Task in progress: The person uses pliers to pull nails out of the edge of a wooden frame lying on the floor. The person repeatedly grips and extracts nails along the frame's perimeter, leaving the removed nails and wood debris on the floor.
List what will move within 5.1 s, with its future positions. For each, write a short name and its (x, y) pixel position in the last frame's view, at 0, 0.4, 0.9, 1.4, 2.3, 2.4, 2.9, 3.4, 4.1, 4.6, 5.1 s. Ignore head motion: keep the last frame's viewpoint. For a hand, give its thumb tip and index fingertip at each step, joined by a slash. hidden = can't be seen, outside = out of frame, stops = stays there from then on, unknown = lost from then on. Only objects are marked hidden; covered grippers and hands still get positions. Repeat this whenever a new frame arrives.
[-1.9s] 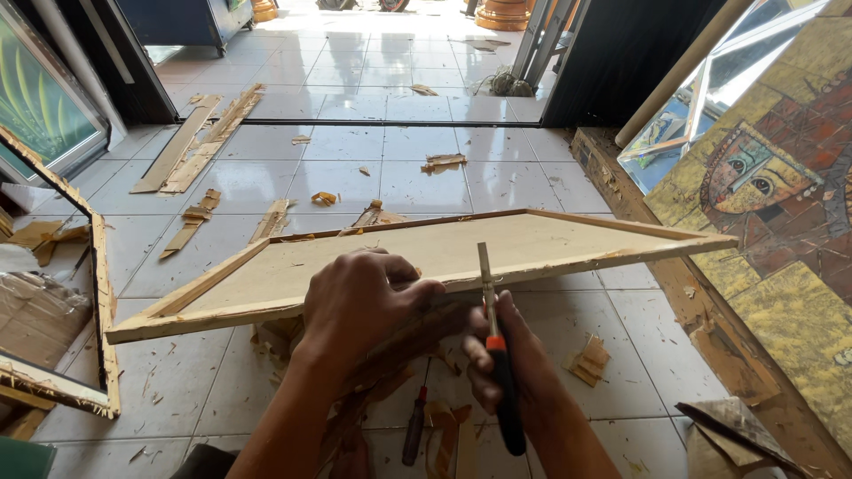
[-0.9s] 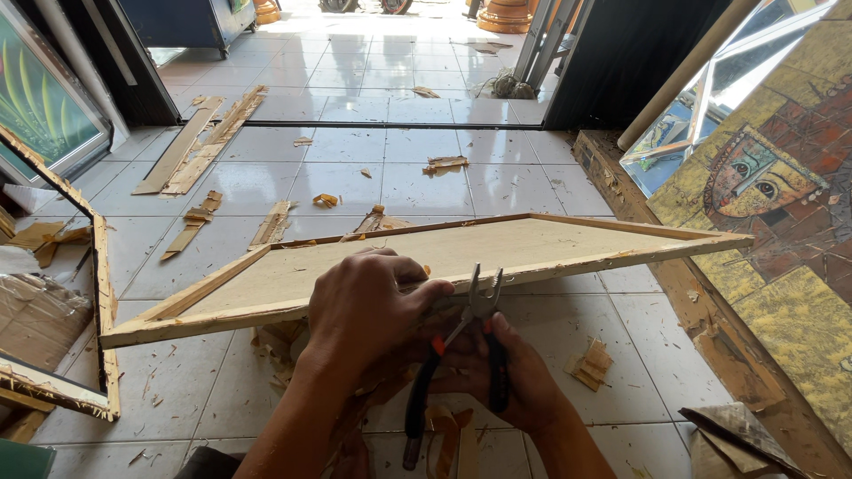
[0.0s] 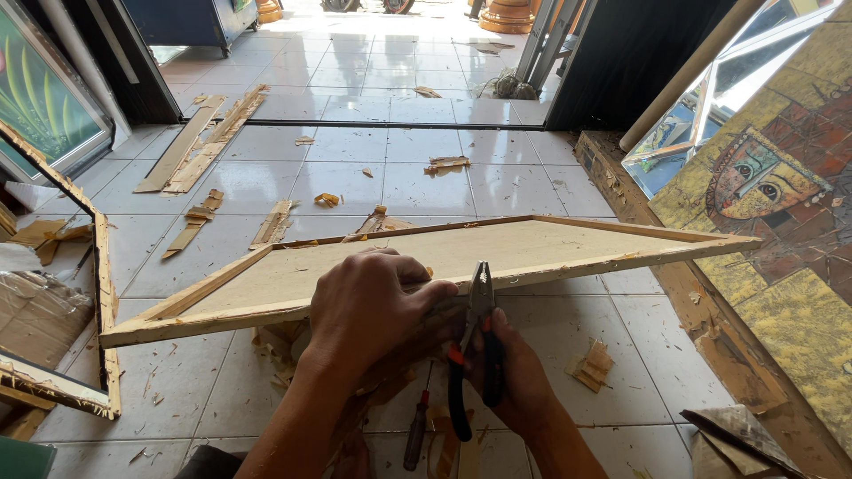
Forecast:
wooden frame with beige backing: (421, 262) (421, 263) (419, 262) (412, 255) (400, 251) (400, 249) (387, 244) (387, 243) (407, 259) (403, 251) (399, 246)
black and orange pliers: (477, 343) (472, 340) (471, 345) (499, 344) (545, 321) (559, 339) (514, 363) (468, 327) (488, 313) (495, 309) (489, 314)
left hand: (452, 284)/(427, 284) (453, 286)/(428, 285) (452, 284)/(427, 285) (438, 283)/(414, 274) (421, 292)/(409, 287) (422, 289)/(409, 284) (411, 272)/(397, 275) (430, 270)/(384, 268) (458, 286)/(406, 286) (445, 280)/(403, 271) (430, 273)/(401, 263)
right hand: (496, 308)/(477, 331) (494, 308)/(448, 313) (496, 306)/(450, 338) (507, 340)/(509, 360) (530, 332)/(530, 341) (546, 343)/(532, 363) (514, 371)/(520, 373) (483, 328)/(470, 348) (504, 299)/(462, 318) (479, 313)/(475, 329) (506, 301)/(503, 343)

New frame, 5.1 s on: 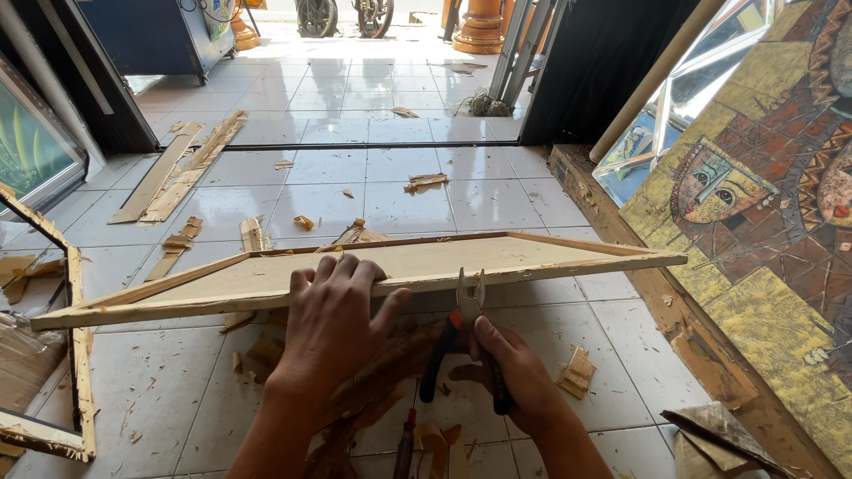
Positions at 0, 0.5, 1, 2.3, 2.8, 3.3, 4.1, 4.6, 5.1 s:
black and orange pliers: (467, 330) (474, 320) (473, 321) (488, 339) (490, 343) (513, 339) (500, 351) (493, 339) (493, 328)
left hand: (407, 294)/(378, 285) (425, 296)/(386, 292) (436, 299)/(396, 297) (415, 292)/(375, 287) (409, 292)/(375, 285) (422, 300)/(388, 293) (423, 300)/(386, 299) (430, 301)/(390, 299) (434, 305)/(395, 303)
right hand: (482, 317)/(482, 358) (490, 313)/(454, 320) (491, 315)/(476, 352) (489, 328)/(468, 337) (488, 329)/(472, 342) (502, 329)/(510, 373) (500, 318)/(478, 356) (497, 313)/(491, 355) (507, 298)/(454, 333)

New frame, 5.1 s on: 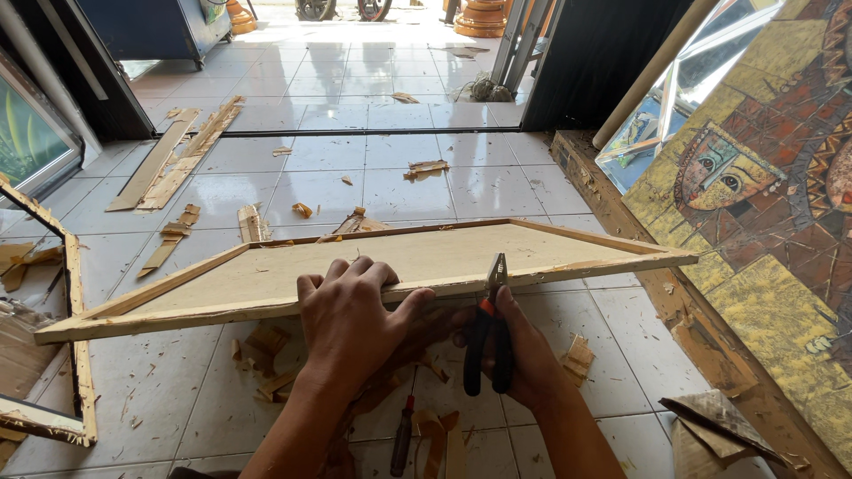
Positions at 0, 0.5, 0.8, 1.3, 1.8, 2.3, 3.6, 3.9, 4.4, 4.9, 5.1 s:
black and orange pliers: (491, 315) (481, 316) (487, 317) (465, 323) (489, 322) (473, 321) (502, 303) (478, 315) (473, 309) (477, 312) (478, 315)
right hand: (505, 286)/(452, 321) (495, 294)/(472, 307) (496, 286)/(470, 328) (488, 296)/(465, 325) (503, 291)/(462, 334) (493, 294)/(442, 310) (484, 285)/(506, 323) (485, 307)/(471, 315) (487, 293)/(466, 308) (480, 294)/(456, 309) (474, 305)/(455, 329)

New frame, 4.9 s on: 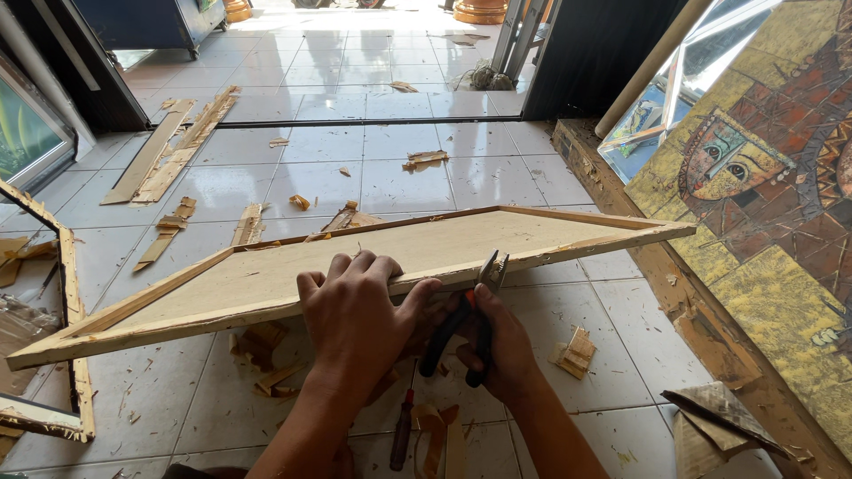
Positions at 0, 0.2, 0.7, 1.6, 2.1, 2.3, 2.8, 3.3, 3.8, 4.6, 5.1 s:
wooden frame with beige backing: (363, 262) (360, 257) (354, 253) (359, 268) (366, 274) (365, 275) (343, 240) (346, 235) (349, 235) (356, 243) (366, 260)
black and orange pliers: (475, 309) (475, 315) (480, 324) (490, 320) (467, 387) (447, 433) stops
red-handled screwdriver: (403, 423) (403, 423) (403, 423) (403, 423) (403, 423) (403, 423) (429, 378) (456, 303) (453, 296) (498, 322) (493, 368)
left hand: (435, 281)/(396, 281) (426, 276)/(387, 273) (413, 272)/(375, 272) (411, 303)/(395, 289) (392, 355)/(388, 343) (391, 352)/(391, 345) (356, 287)/(382, 268) (371, 275)/(395, 241) (384, 272)/(400, 249) (416, 269)/(419, 250) (429, 328)/(427, 310)
right hand: (480, 285)/(456, 301) (474, 297)/(455, 322) (491, 290)/(477, 313) (502, 294)/(499, 297) (494, 391)/(496, 384) (427, 401)/(430, 383) (442, 394)/(450, 375) (462, 322)/(457, 276) (458, 327)/(459, 277) (494, 333)/(491, 308) (489, 433)/(511, 422)

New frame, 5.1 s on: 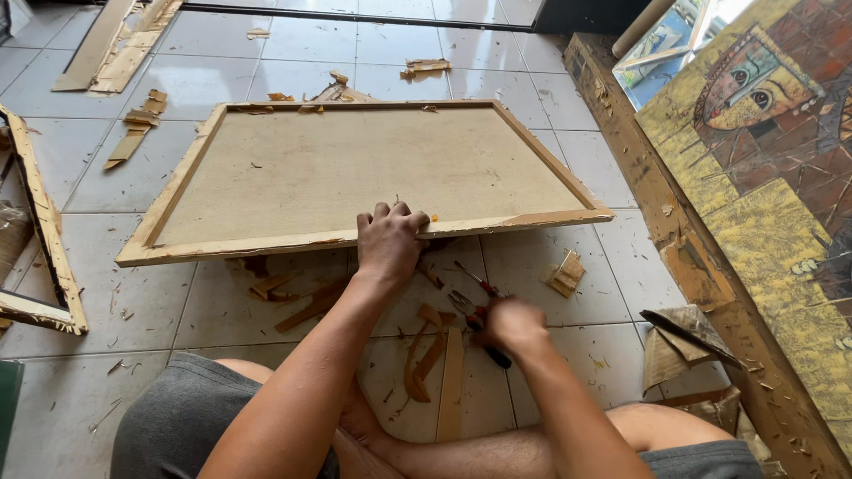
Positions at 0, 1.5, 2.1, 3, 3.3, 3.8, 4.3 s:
wooden frame with beige backing: (362, 170) (376, 155) (370, 149) (361, 138) (360, 137) (349, 146) (337, 141)
black and orange pliers: (478, 326) (513, 196) (486, 200) (511, 192) (523, 176) (505, 190) (497, 207)
red-handled screwdriver: (485, 286) (545, 297) stops
left hand: (425, 245)/(424, 227) (441, 186)/(441, 169) (440, 179)/(438, 159) (378, 181)/(421, 140) (382, 184)/(424, 151) (382, 186)/(403, 166) (381, 194)/(427, 164)
right hand: (476, 344)/(497, 336) (489, 222)/(451, 240) (484, 224)/(465, 254) (503, 215)/(487, 239) (517, 207)/(497, 248) (491, 213)/(460, 229) (496, 223)/(482, 254)

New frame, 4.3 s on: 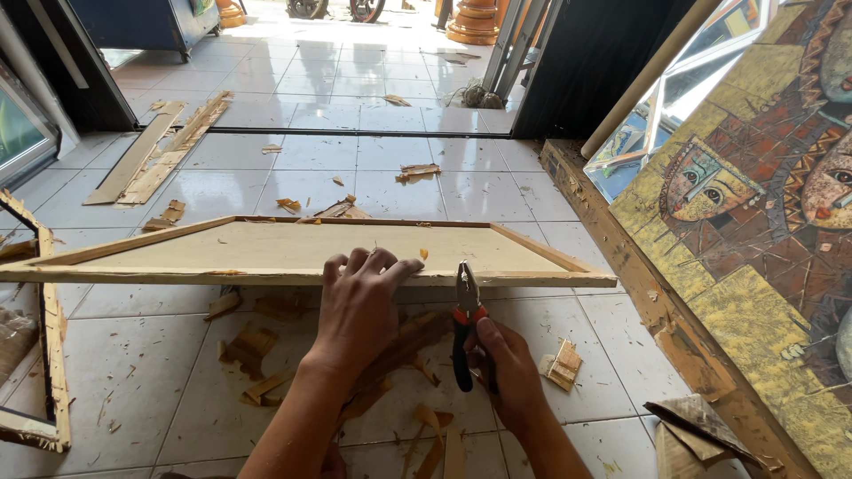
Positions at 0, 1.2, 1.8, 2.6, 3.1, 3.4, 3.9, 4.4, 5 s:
black and orange pliers: (469, 321) (482, 323) (486, 324) (464, 320) (493, 320) (488, 336) (486, 331) (481, 325) (473, 325)
left hand: (374, 296)/(416, 267) (376, 296)/(407, 277) (373, 299)/(403, 274) (359, 293)/(389, 272) (396, 306)/(425, 280) (422, 310)/(401, 283) (437, 309)/(405, 287) (439, 296)/(403, 287) (432, 294)/(399, 283)
right hand: (483, 319)/(472, 350) (494, 311)/(467, 327) (501, 321)/(470, 327) (463, 318)/(451, 326) (478, 325)/(469, 323) (484, 342)/(468, 338) (483, 332)/(463, 338) (468, 325)/(462, 341) (472, 325)/(445, 330)

